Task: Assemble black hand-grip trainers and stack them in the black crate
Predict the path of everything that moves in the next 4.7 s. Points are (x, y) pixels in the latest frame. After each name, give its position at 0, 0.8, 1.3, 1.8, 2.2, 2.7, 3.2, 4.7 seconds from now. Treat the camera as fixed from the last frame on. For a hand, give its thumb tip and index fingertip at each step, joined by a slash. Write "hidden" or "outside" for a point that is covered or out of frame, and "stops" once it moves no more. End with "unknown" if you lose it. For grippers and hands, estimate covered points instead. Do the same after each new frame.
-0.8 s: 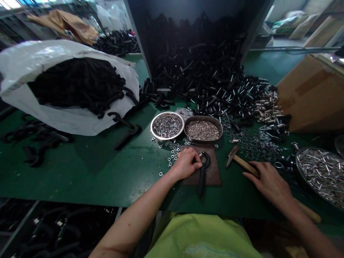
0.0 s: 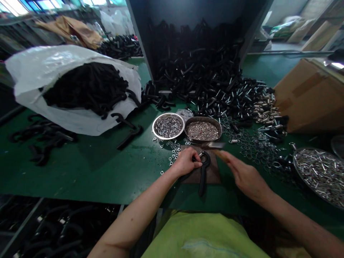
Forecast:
assembled black hand-grip trainer: (202, 171) (199, 170) (198, 168) (131, 162) hidden hidden hidden (133, 167)
wooden-handled hammer: (236, 163) (228, 175) (233, 163) (249, 171) (263, 177) (282, 186) stops
black slotted grip handle: hidden hidden hidden hidden hidden (189, 90) (175, 91) (160, 146)
left hand: (201, 164)/(199, 162) (192, 171)/(190, 170) (191, 170)/(189, 168) (128, 153)/(126, 155) (181, 101)/(184, 96) (189, 93)/(189, 93) (181, 89)/(180, 90) (163, 148)/(163, 149)
right hand: (231, 163)/(223, 151) (230, 179)/(218, 165) (231, 167)/(225, 154) unknown

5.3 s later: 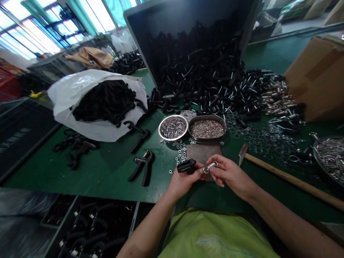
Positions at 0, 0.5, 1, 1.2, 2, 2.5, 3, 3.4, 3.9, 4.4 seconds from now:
black slotted grip handle: (186, 167) (199, 172) (210, 167) (211, 169) (212, 166) (209, 162) (204, 160) (206, 160) (209, 162) (210, 158)
silver coil spring: (211, 166) (215, 162) (220, 159) (221, 158) (224, 158) (221, 156) (220, 158) (218, 162) (222, 164) (226, 161)
left hand: (206, 170)/(205, 169) (212, 177)/(209, 176) (219, 171)/(216, 166) (223, 171)/(217, 167) (227, 171)/(221, 164) (218, 162)/(216, 161) (214, 161)/(208, 161) (216, 165)/(209, 163) (217, 167)/(213, 166) (217, 161)/(213, 160)
right hand: (207, 167)/(207, 165) (214, 164)/(212, 160) (218, 160)/(216, 155) (218, 159)/(217, 155) (220, 160)/(221, 156) (217, 156)/(221, 153) (217, 159)/(217, 157) (222, 165)/(214, 161) (228, 168)/(220, 163) (225, 164)/(221, 161)

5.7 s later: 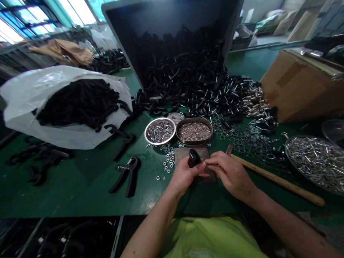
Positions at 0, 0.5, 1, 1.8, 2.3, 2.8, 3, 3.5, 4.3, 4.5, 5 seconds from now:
black slotted grip handle: (193, 159) (191, 159) (197, 165) (206, 174) (194, 174) (200, 168) (203, 174) (192, 173) (183, 167) (181, 167) (176, 171)
silver coil spring: (209, 164) (211, 158) (212, 155) (209, 160) (192, 153) (203, 154) (210, 159) (190, 152) (173, 150) (172, 150) (166, 153)
adjustment screw with black knob: hidden hidden hidden hidden hidden hidden hidden (240, 111) (188, 156) (186, 157) (181, 159)
left hand: (209, 164)/(204, 163) (205, 161)/(201, 162) (210, 166)/(204, 168) (211, 171)/(212, 177) (186, 154)/(202, 165) (210, 166)/(208, 170) (207, 164)/(210, 173) (188, 154)/(195, 162) (179, 155)/(185, 159) (177, 155)/(183, 160) (172, 158)/(174, 158)
right hand: (212, 165)/(206, 165) (209, 161)/(206, 159) (211, 157)/(209, 155) (213, 146)/(211, 149) (211, 147)/(210, 149) (204, 162)/(199, 165) (222, 135)/(219, 137) (239, 111)/(242, 110) (197, 159)/(192, 153) unknown

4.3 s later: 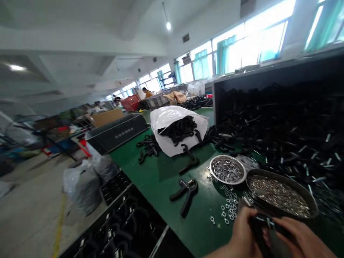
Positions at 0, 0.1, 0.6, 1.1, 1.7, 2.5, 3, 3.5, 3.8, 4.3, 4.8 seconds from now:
black slotted grip handle: (260, 234) (258, 232) (252, 231) (257, 231) (253, 218) (264, 243) (264, 244) (265, 246) (267, 250) (265, 245) (253, 235)
silver coil spring: (247, 201) (247, 201) (241, 200) (246, 203) (255, 199) hidden hidden hidden (279, 235) (278, 233) (256, 206)
adjustment screw with black knob: (269, 223) (267, 222) (261, 220) (269, 226) (268, 222) (271, 248) (271, 249) (272, 252) (274, 253) (272, 248) (246, 211)
left hand: (255, 212)/(265, 224) (253, 210)/(262, 223) (249, 211)/(250, 213) (255, 212)/(258, 212) (265, 220)/(249, 206) outside/(268, 233) outside/(265, 234) outside/(267, 226) outside/(274, 232) outside/(270, 229) (242, 204)/(255, 215)

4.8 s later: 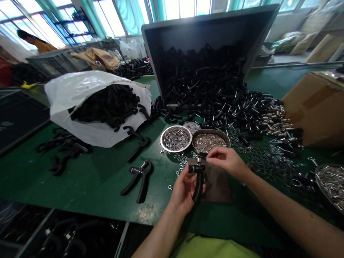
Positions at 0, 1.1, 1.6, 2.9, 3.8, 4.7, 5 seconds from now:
wooden-handled hammer: hidden (295, 205) (264, 193) (293, 208) (293, 208) (275, 196) (261, 209)
black slotted grip handle: (198, 185) (208, 186) (208, 188) (192, 188) (204, 177) (205, 188) (206, 190)
silver coil spring: (199, 161) (217, 175) (216, 178) (193, 164) (209, 165) (215, 179) (215, 179)
adjustment screw with black knob: (192, 169) (214, 187) (215, 190) (186, 172) (208, 175) (211, 190) (211, 192)
left hand: (189, 165)/(199, 168) (217, 198)/(209, 178) (217, 199)/(209, 181) (182, 168)/(190, 172) (208, 182)/(206, 171) (213, 201)/(207, 180) (213, 200)/(207, 181)
right hand: (206, 157)/(206, 157) (255, 183)/(260, 180) (243, 186)/(233, 178) (209, 178)/(207, 180) (214, 175)/(211, 177) (261, 187)/(254, 179) (242, 195)/(229, 184)

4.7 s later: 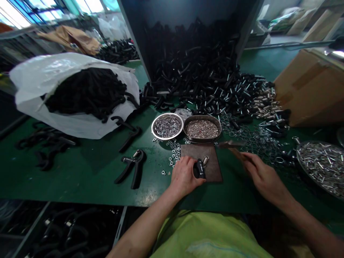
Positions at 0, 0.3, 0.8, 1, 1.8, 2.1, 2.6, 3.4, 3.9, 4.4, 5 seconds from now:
wooden-handled hammer: (258, 171) (242, 181) (267, 176) stops
black slotted grip handle: (197, 171) (197, 172) (197, 169) (196, 168) (187, 173) (187, 167) (208, 166) (206, 183) (208, 184) (207, 184) (202, 182)
silver coil spring: (205, 161) (205, 161) (205, 162) (207, 162) (203, 165) (202, 156) (203, 153) (207, 149) (204, 152) (203, 156) hidden
adjustment screw with black knob: (202, 172) (202, 173) (201, 170) (201, 170) (195, 176) (194, 166) (201, 165) (215, 163) (214, 164) (210, 166) (206, 167)
black hooked grip handle: (130, 138) (130, 138) (130, 138) (130, 138) (130, 138) (130, 138) (128, 139) (186, 167) (188, 170) (190, 172) (185, 175)
left hand: (204, 181)/(198, 163) (204, 180)/(199, 164) (205, 178)/(196, 162) (205, 179)/(196, 162) (199, 189)/(192, 165) (202, 177)/(190, 158) (149, 136)/(148, 131) (210, 174)/(198, 160) (206, 168)/(193, 148) (206, 178)/(192, 151) (192, 158)/(190, 145)
right hand: (247, 165)/(242, 158) (229, 173)/(218, 164) (245, 164)/(242, 153) (222, 163)/(214, 154) (200, 168)/(200, 165) (199, 156)/(200, 153) (204, 152)/(202, 153) (203, 159)/(199, 162) (211, 163)/(207, 159) (198, 161)/(200, 165) (193, 152)/(198, 154)

